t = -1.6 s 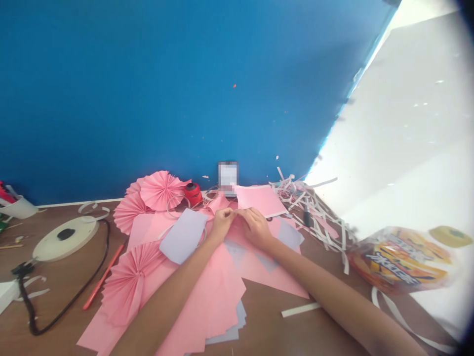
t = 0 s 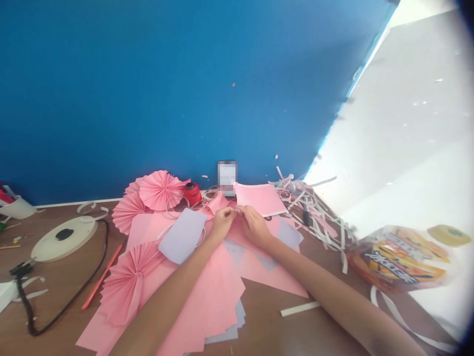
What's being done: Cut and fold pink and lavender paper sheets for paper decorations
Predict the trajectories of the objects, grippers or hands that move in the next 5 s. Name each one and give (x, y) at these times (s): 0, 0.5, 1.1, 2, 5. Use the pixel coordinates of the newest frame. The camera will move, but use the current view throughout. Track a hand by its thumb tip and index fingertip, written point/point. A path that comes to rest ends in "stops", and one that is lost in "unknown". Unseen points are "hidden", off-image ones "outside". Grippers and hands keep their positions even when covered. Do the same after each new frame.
left hand: (238, 211)/(236, 218) (237, 210)/(236, 217) (237, 212)/(235, 217) (235, 211)/(235, 217) (225, 204)/(225, 212)
right hand: (243, 216)/(234, 210) (244, 216)/(238, 206) (245, 216)/(237, 205) (247, 220)/(239, 205) (283, 229)/(279, 216)

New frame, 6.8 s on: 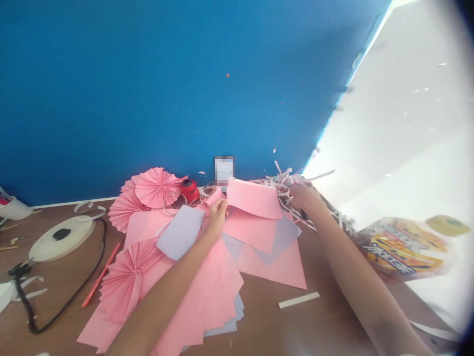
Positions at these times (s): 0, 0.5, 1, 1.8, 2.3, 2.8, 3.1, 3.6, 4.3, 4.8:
narrow lavender paper strip: hidden hidden hidden hidden (220, 199) (245, 190) (244, 194) (251, 210) (250, 215) (249, 216)
left hand: (227, 201)/(227, 209) (231, 207)/(233, 204) (233, 217)/(240, 201) (232, 218)/(235, 208) (210, 203)/(216, 199) (238, 198)/(239, 195) (241, 205)/(239, 204) (236, 212)/(234, 216) (233, 218)/(232, 218) (232, 218)/(232, 219)
right hand: (294, 200)/(291, 194) (284, 190)/(286, 190) (289, 188)/(287, 187) (290, 188)/(287, 190) (293, 187)/(291, 184) (290, 184)/(288, 174) (263, 191)/(257, 191) (272, 210)/(269, 210) (274, 212)/(271, 214) (274, 216)/(274, 216)

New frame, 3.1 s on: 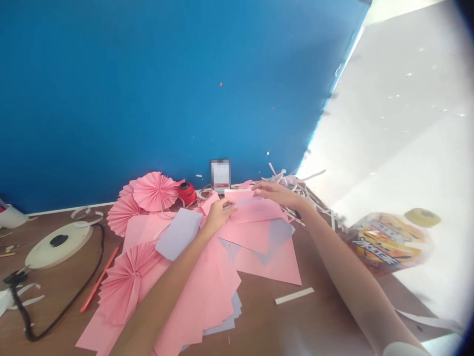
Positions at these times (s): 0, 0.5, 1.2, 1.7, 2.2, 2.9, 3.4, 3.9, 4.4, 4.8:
narrow lavender paper strip: (240, 195) (247, 210) (246, 216) stops
left hand: (237, 206)/(236, 205) (232, 213)/(230, 217) (230, 219)/(229, 219) (229, 219)/(229, 220) (230, 220)/(230, 221) (229, 221)/(230, 222) (231, 221)/(231, 223) (231, 222)/(231, 223) (230, 224)/(231, 222) (230, 223)/(234, 220)
right hand: (258, 191)/(252, 192) (267, 210)/(264, 210) (269, 212)/(266, 213) (269, 215)/(269, 216) (268, 215)/(270, 217) (268, 216)/(270, 216) (269, 216)/(271, 216) (270, 216)/(272, 216) (271, 217)/(274, 214) (268, 211)/(271, 212)

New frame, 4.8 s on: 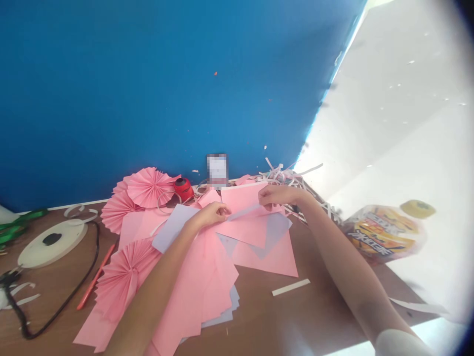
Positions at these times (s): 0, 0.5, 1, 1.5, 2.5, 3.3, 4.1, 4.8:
right hand: (264, 205)/(268, 207) (258, 202)/(264, 207) (264, 209)/(272, 209) (266, 211)/(272, 210) (267, 211)/(270, 210) (267, 210)/(270, 210) (266, 202)/(272, 204) (262, 213)/(259, 202)

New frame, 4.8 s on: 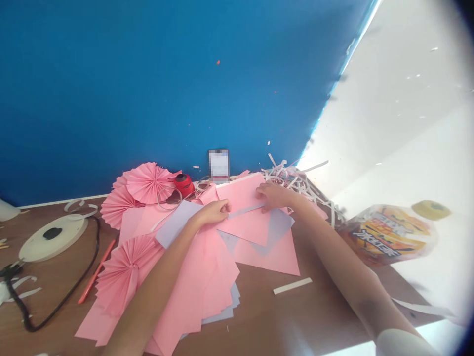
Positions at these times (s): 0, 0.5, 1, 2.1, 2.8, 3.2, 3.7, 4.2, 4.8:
narrow lavender paper strip: (247, 209) (248, 202) hidden hidden hidden hidden hidden (251, 205) (268, 200)
left hand: (225, 215)/(229, 213) (243, 216)/(243, 202) (230, 200)/(236, 194) (228, 204)/(234, 195) (231, 207)/(236, 198) (224, 207)/(235, 196) (230, 204)/(236, 197) (227, 210)/(235, 206) (249, 223)/(253, 215)
right hand: (264, 210)/(261, 199) (265, 197)/(264, 200) (252, 193)/(251, 193) (262, 195)/(253, 193) (272, 189)/(271, 194) (275, 186)/(274, 188) (273, 204)/(274, 195) unknown

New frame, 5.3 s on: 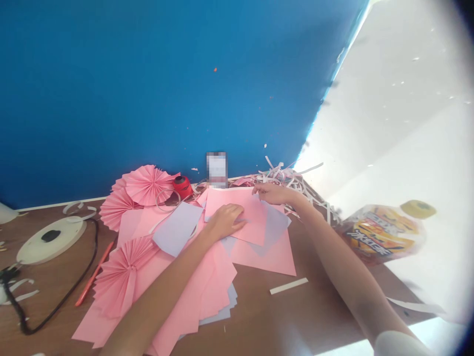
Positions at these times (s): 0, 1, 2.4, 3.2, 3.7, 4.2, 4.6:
pink paper sheet with white taped edge: (233, 208) (221, 209) stops
narrow lavender paper strip: (258, 196) (258, 202) (249, 210) (249, 212) stops
left hand: (247, 222)/(244, 215) (243, 219)/(248, 216) (241, 214)/(243, 214) stops
right hand: (261, 196)/(254, 195) (262, 200)/(263, 204) (254, 207)/(257, 209) (255, 209)/(258, 212) stops

